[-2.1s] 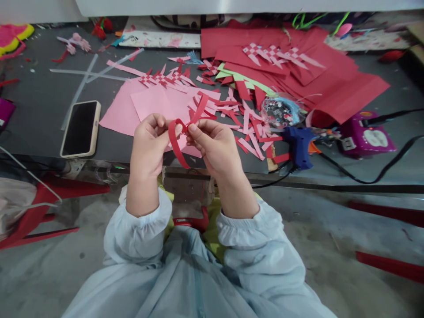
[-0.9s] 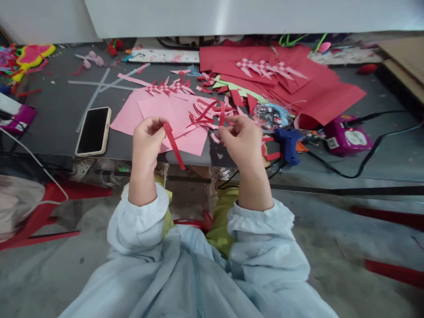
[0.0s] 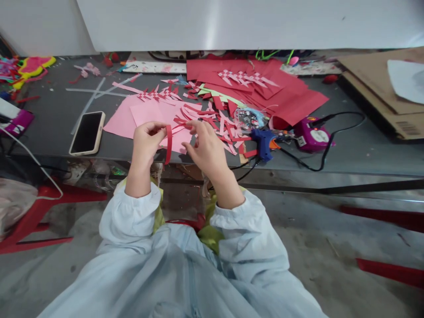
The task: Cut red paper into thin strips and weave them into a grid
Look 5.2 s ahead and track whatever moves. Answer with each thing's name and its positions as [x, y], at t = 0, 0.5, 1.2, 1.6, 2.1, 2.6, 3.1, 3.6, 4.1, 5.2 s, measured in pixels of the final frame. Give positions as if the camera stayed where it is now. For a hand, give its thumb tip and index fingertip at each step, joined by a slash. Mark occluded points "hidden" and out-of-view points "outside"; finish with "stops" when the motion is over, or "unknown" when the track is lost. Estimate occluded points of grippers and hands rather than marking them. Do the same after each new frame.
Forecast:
red paper strip: [169, 143] [170, 155] [155, 142] [155, 134] [171, 140] [170, 143] [174, 148] [174, 149] [175, 149] [188, 130]
left hand: [169, 130]/[169, 127] [169, 130]/[168, 127] [145, 120]/[140, 118] [151, 123]/[137, 109] [170, 132]/[166, 119] [171, 136]/[165, 120] [176, 139]/[171, 121] [177, 138]/[171, 122] [179, 140]/[173, 123] [175, 143]/[174, 130]
right hand: [187, 142]/[185, 126] [172, 144]/[161, 142] [167, 160]/[160, 161] [161, 152]/[164, 158] [168, 137]/[172, 147] [172, 135]/[176, 139] [177, 134]/[176, 137] [176, 133]/[176, 139] [178, 131]/[177, 138] [202, 113]/[199, 121]

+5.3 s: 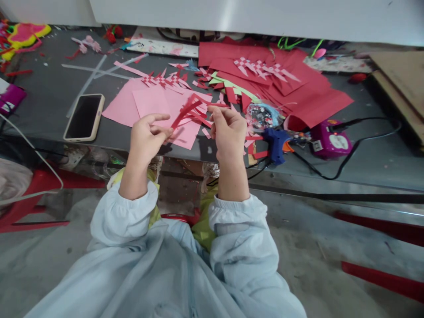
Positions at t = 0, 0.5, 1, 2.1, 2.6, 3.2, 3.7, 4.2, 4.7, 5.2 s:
red paper strip: [185, 113] [163, 119] [165, 129] [159, 118] stops
red paper strip: hidden [199, 119] [197, 121] [161, 116] [156, 114] [165, 126] [187, 139] [187, 144] stops
left hand: [173, 131]/[171, 118] [162, 122]/[156, 113] [165, 118]/[166, 119] [156, 107]/[158, 112] [142, 100]/[147, 112] [166, 117]/[162, 130] [182, 142]/[181, 149] [182, 145]/[178, 152] [184, 139]/[183, 149] [188, 141]/[185, 147]
right hand: [213, 105]/[206, 111] [207, 128]/[207, 124] [207, 126]/[207, 122] [183, 126]/[181, 120] [196, 122]/[191, 121] [187, 134]/[184, 131] [184, 133]/[187, 120] [183, 134]/[190, 132] [183, 131]/[192, 133] [186, 127]/[190, 128]

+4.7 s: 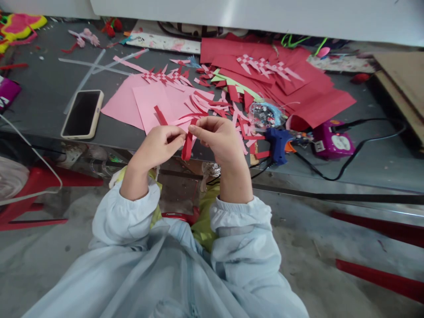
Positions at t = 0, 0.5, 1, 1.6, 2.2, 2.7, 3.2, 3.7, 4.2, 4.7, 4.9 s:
red paper strip: [189, 141] [187, 142] [189, 138] [201, 127] [189, 103] [158, 111] [158, 115] [157, 118] stops
left hand: [186, 138]/[185, 148] [189, 140]/[186, 146] [192, 144]/[187, 149] [193, 146]/[188, 151] [177, 131]/[171, 140] [165, 121]/[163, 127] [183, 103]/[184, 106] [164, 83]/[167, 87] [159, 89]/[162, 93] [155, 91]/[157, 96] [160, 90]/[164, 92]
right hand: [185, 130]/[194, 132] [188, 126]/[192, 127] [191, 120]/[196, 124] [214, 103]/[216, 113] [218, 103]/[216, 107] [220, 108]/[215, 106] [244, 91]/[239, 94] [215, 68]/[209, 68] [210, 114]/[204, 109] [208, 117]/[203, 117] [211, 106]/[204, 108]

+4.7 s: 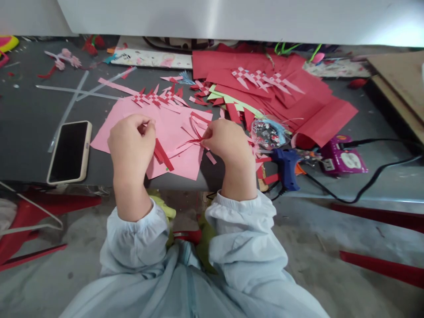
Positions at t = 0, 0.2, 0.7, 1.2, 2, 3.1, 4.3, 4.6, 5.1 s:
red paper strip: [197, 140] [199, 127] [185, 123] [148, 120] [140, 117] [160, 130] [161, 132] [165, 137] [171, 140]
pink paper strip: hidden hidden hidden hidden hidden [180, 104] [174, 120] [177, 124] [185, 136]
left hand: [153, 124]/[155, 128] [158, 122]/[162, 124] [183, 125]/[187, 120] [147, 104]/[147, 111] [135, 103]/[136, 109] [162, 122]/[162, 123] [163, 120]/[158, 117] [173, 126]/[167, 123] [183, 128]/[177, 129]
right hand: [210, 140]/[204, 140] [213, 130]/[206, 132] [192, 123]/[189, 113] [187, 120]/[182, 113] [185, 145]/[178, 147] [190, 117]/[186, 120] [182, 126]/[179, 124] [183, 119]/[179, 118] [179, 124]/[180, 124]

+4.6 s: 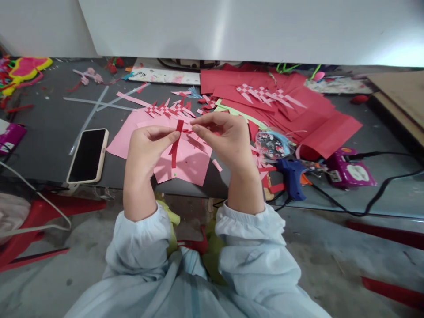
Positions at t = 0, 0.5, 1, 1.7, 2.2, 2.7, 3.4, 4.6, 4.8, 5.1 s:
red paper strip: [176, 143] [182, 146] [185, 146] [183, 143] [183, 142] [185, 138] [185, 138] [212, 132] [220, 130] [238, 125]
pink paper strip: [188, 132] [195, 143] [201, 150] [195, 146] [195, 143] [193, 141] [190, 142] [162, 124] [157, 124] [158, 126]
left hand: [184, 134]/[179, 131] [193, 136]/[187, 136] [195, 141]/[194, 147] [190, 137]/[188, 146] [191, 135]/[188, 144] [189, 136]/[188, 142] [187, 137]/[187, 141] [155, 127]/[153, 118] [147, 126]/[150, 124] [148, 127]/[150, 127]
right hand: [194, 128]/[190, 127] [189, 132]/[191, 132] [194, 132]/[198, 130] [195, 132]/[200, 128] [193, 131]/[195, 128] [195, 130]/[197, 129] [193, 131]/[196, 132] [216, 116]/[219, 109] [226, 113]/[229, 106] [242, 112]/[246, 105]

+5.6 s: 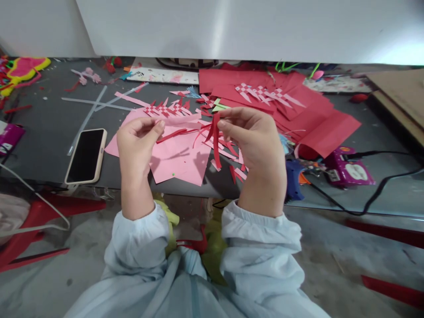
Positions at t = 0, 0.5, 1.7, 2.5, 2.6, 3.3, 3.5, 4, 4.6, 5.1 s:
red paper strip: [216, 137] [219, 140] [208, 145] [203, 138] [201, 139] [199, 142] [198, 137] [196, 132] [193, 147] [197, 164]
pink paper strip: [178, 123] [187, 129] [188, 127] [190, 124] [192, 123] [201, 123] [201, 117] [203, 113] [197, 129] [194, 120]
left hand: [163, 124]/[161, 124] [172, 125]/[167, 127] [174, 127]/[174, 123] [176, 128]/[175, 127] [181, 129]/[180, 128] [190, 124]/[191, 130] [184, 120]/[186, 126] [185, 119]/[184, 127] [195, 135]/[191, 143] [188, 133]/[188, 138]
right hand: [216, 125]/[218, 118] [219, 128]/[220, 122] [207, 133]/[214, 122] [205, 125]/[223, 118] [203, 125]/[222, 119] [194, 129]/[212, 124] [187, 132]/[203, 130] [186, 128]/[191, 136] [191, 152]/[194, 157] [188, 162]/[199, 166]

